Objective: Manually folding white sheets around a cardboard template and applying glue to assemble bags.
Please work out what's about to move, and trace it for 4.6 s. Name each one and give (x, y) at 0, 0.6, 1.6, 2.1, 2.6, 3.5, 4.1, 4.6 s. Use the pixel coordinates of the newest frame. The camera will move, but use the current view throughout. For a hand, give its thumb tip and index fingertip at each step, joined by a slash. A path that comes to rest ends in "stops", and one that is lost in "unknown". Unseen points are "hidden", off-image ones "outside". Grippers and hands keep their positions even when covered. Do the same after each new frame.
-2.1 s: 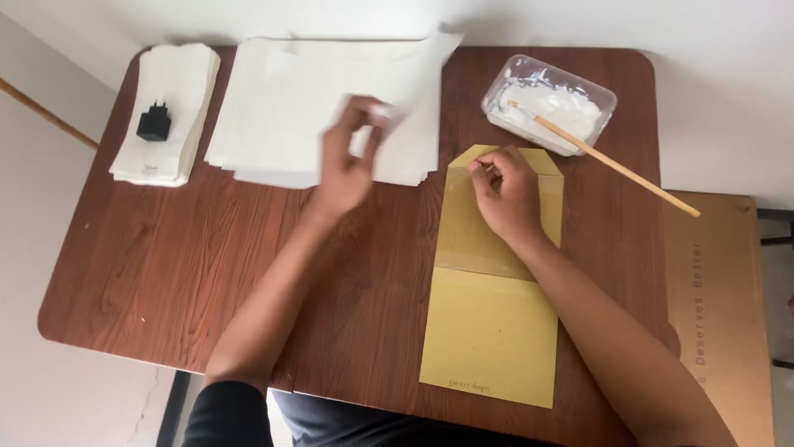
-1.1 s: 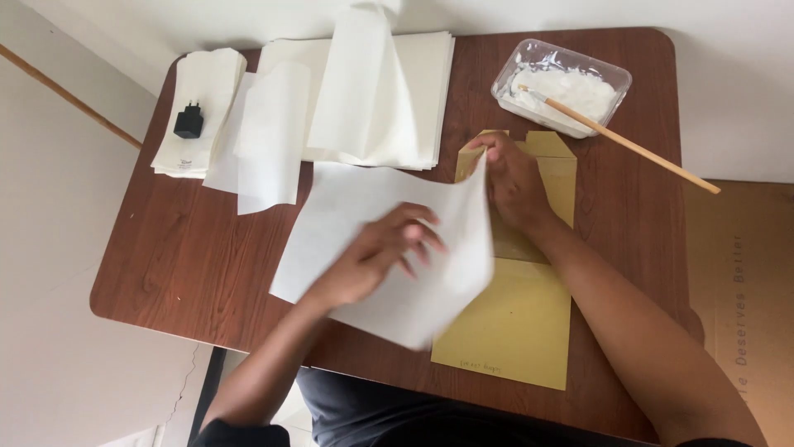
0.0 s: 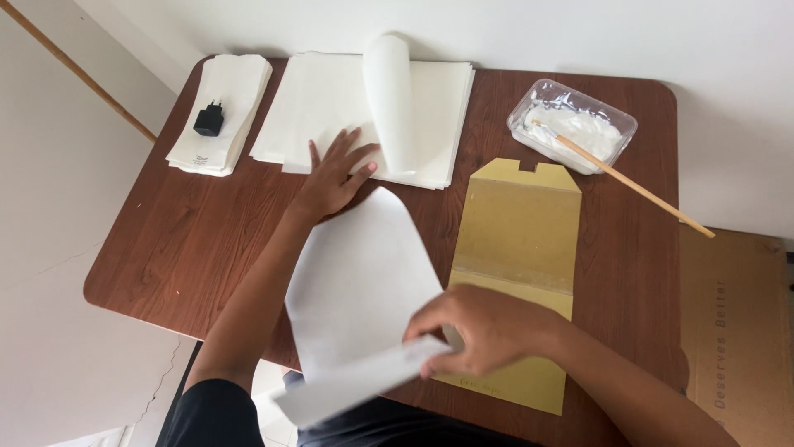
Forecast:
white paper sheet: (360, 304) (666, 372) (646, 405) (680, 403) (541, 334) (558, 346) (425, 311) (425, 311)
yellow cardboard template: (512, 279) (512, 279) (514, 284) (453, 227) (204, 296) (370, 315) (485, 329) (466, 307)
left hand: (371, 167)/(379, 150) (369, 163)/(365, 142) (523, 219)/(478, 169) (409, 162)/(390, 121) (50, 262)/(75, 209) (313, 235)/(316, 211) (481, 216)/(469, 176) unknown
right hand: (422, 376)/(411, 362) outside (779, 438)/outside outside (485, 216)/(488, 215) (526, 367)/(516, 306) (580, 283)/(581, 252) (524, 304)/(517, 296)

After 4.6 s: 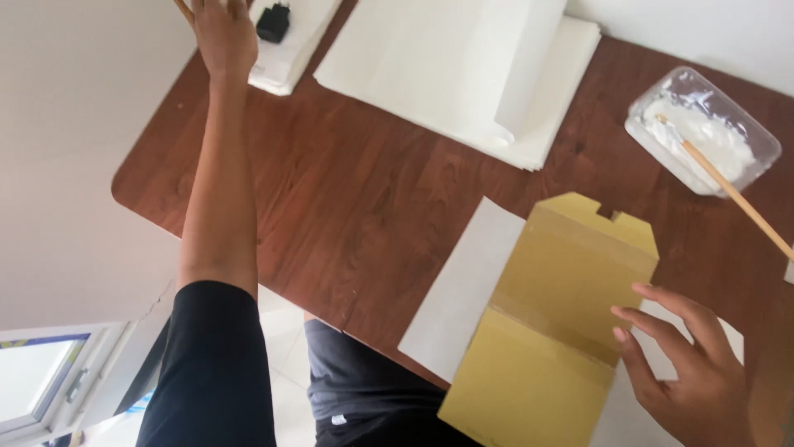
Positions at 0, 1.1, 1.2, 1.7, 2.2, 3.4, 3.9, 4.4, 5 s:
white paper sheet: (478, 292) (478, 292) (478, 292) (478, 292) (478, 292) (478, 292) (478, 292) (478, 292) (561, 329)
stack of white paper bags: (288, 35) (295, 16) (295, 13) (294, 23) (295, 11) (414, 25) (444, 42) (442, 61) (447, 81)
black plug charger: (273, 24) (278, 25) (282, 28) (286, 24) (287, 15) (392, 40) (427, 51) (432, 67) (428, 67)
right hand: (626, 321)/(618, 310) (611, 278)/(607, 271) (609, 277)/(606, 271) (625, 278)/(619, 279) (618, 264)/(614, 260) (478, 158)/(484, 131) (543, 159)/(583, 130) (563, 200)/(586, 173) (552, 395)/(616, 350)

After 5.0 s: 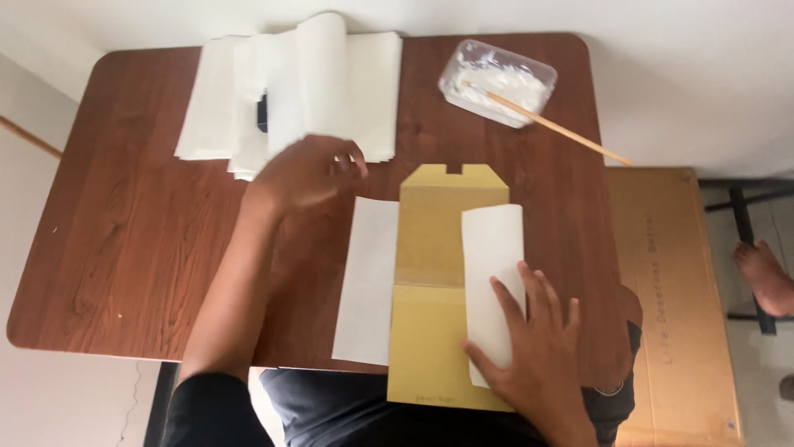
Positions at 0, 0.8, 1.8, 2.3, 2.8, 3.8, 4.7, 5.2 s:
white paper sheet: (471, 286) (479, 281) (506, 279) (502, 275) (496, 275) (493, 276) (500, 278) (487, 281)
yellow cardboard template: (444, 286) (447, 282) (448, 258) (450, 256) (448, 257) (469, 294) (390, 304) (387, 303)
left hand: (350, 167)/(365, 174) (420, 283)/(416, 234) (443, 230)/(420, 200) (440, 261)/(430, 217) (427, 229)/(410, 188) (400, 375)/(460, 363) (339, 248)/(345, 257) (338, 336)/(284, 291)
right hand: (465, 343)/(494, 281) (574, 327)/(599, 281) (578, 326)/(590, 295) (584, 307)/(575, 296) (575, 262)/(577, 261) (598, 267)/(605, 263) (596, 264)/(600, 259) (591, 265)/(601, 262)

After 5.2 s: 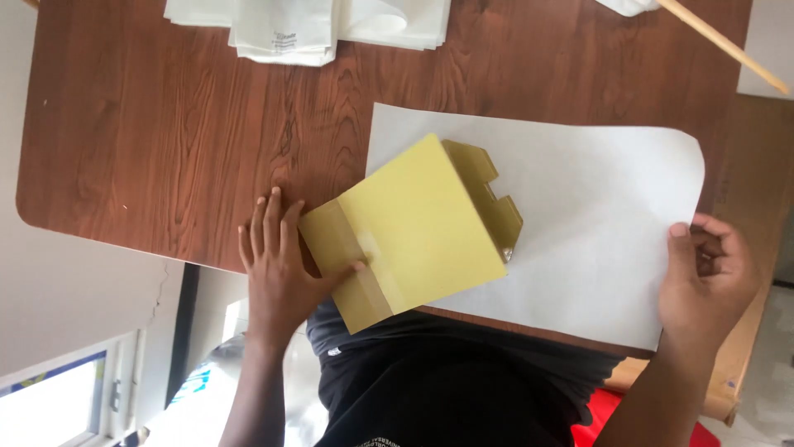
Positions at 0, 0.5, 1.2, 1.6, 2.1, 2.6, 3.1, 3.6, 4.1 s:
white paper sheet: (540, 223) (523, 224) (424, 235) (424, 235) (424, 235) (488, 209) (489, 235) (489, 235) (482, 234)
yellow cardboard template: (416, 230) (398, 228) (497, 194) (500, 194) (503, 181) (611, 197) (563, 165) (550, 151) (545, 144)
left hand: (358, 263)/(300, 204) (312, 255)/(261, 227) (537, 66)/(550, 57) (535, 78)/(545, 51) (469, 236)/(483, 196) (444, 218)/(448, 168) (479, 260)/(508, 163) (457, 97)/(417, 96) (477, 188)/(467, 110)
right hand: (677, 222)/(690, 219) (658, 216)/(688, 205) (636, 276)/(582, 260) (559, 293)/(562, 236) (551, 279)/(560, 234) (645, 296)/(660, 257) (620, 241)/(614, 244) (592, 258)/(597, 262) (608, 245)/(622, 214)

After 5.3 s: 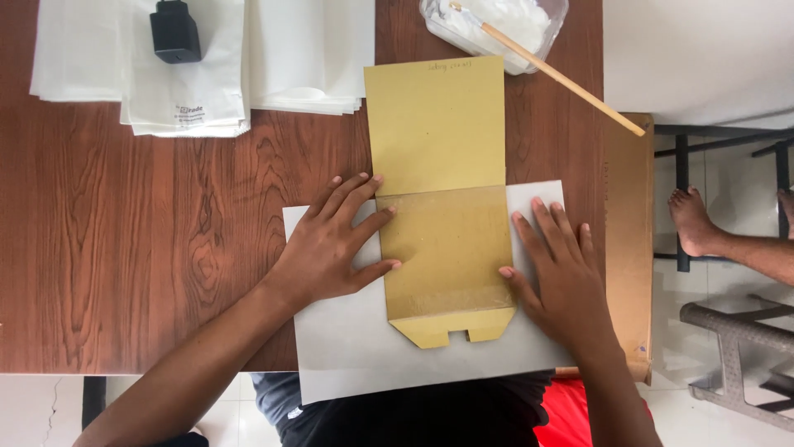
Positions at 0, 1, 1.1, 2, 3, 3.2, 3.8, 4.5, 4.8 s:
white paper sheet: (428, 292) (436, 308) (436, 307) (430, 295) (429, 290) (428, 288) (426, 287) (431, 288) (453, 290)
yellow cardboard template: (442, 199) (458, 217) (462, 217) (461, 206) stops
left hand: (403, 262)/(391, 215) (401, 279)/(394, 208) (399, 275)/(394, 206) (389, 252)/(385, 204) (378, 256)/(372, 200) (343, 250)/(332, 196) (307, 251)/(322, 236) (317, 265)/(325, 263) (362, 270)/(368, 267)
right hand: (504, 269)/(517, 216) (491, 288)/(493, 235) (496, 286)/(496, 235) (497, 279)/(496, 225) (496, 269)/(498, 222) (494, 270)/(500, 221) (492, 269)/(501, 221) (498, 268)/(510, 219) (499, 270)/(510, 219)

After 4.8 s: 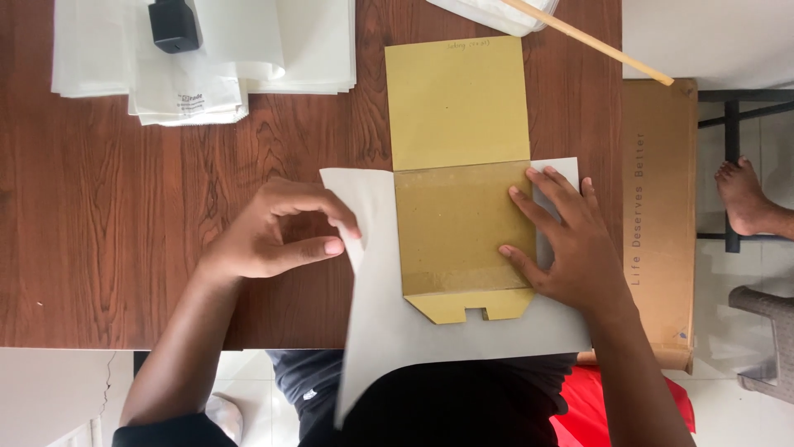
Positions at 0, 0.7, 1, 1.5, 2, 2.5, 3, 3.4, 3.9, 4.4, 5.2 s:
white paper sheet: (447, 267) (434, 267) (431, 267) (432, 266) (432, 266) (427, 268) (429, 268) (430, 267) (431, 263) (434, 268) (433, 269)
left hand: (345, 247)/(353, 243) (314, 239)/(304, 235) (312, 239)/(302, 232) (310, 240)/(300, 232) (309, 241)/(300, 231) (308, 239)/(300, 232) stops
right hand: (502, 248)/(513, 194) (500, 256)/(501, 203) (498, 254)/(502, 203) (499, 254)/(508, 204) (504, 252)/(515, 205) (508, 252)/(514, 203) (512, 251)/(518, 204) (512, 252)/(517, 204) (515, 254)/(517, 202) stops

